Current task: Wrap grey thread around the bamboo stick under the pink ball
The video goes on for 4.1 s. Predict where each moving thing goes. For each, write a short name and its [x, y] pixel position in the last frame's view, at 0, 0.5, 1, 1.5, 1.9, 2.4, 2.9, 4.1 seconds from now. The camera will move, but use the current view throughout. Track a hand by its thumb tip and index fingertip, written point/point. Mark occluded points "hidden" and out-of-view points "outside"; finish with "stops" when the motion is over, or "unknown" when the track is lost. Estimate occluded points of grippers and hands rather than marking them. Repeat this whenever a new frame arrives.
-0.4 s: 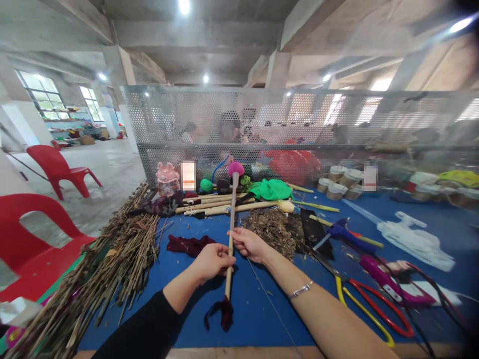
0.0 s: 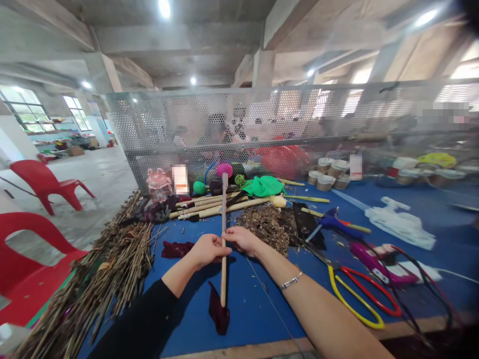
dark maroon cloth scrap: [180, 249] [180, 249] [180, 249] [180, 249] [180, 249] [196, 253] [199, 249] [193, 248]
left hand: [234, 251]/[223, 249] [230, 244]/[219, 245] [234, 246]/[224, 248] [234, 246]/[228, 250] [234, 250]/[228, 253] [198, 246]/[187, 257] [228, 245]/[219, 254] [231, 247]/[227, 250]

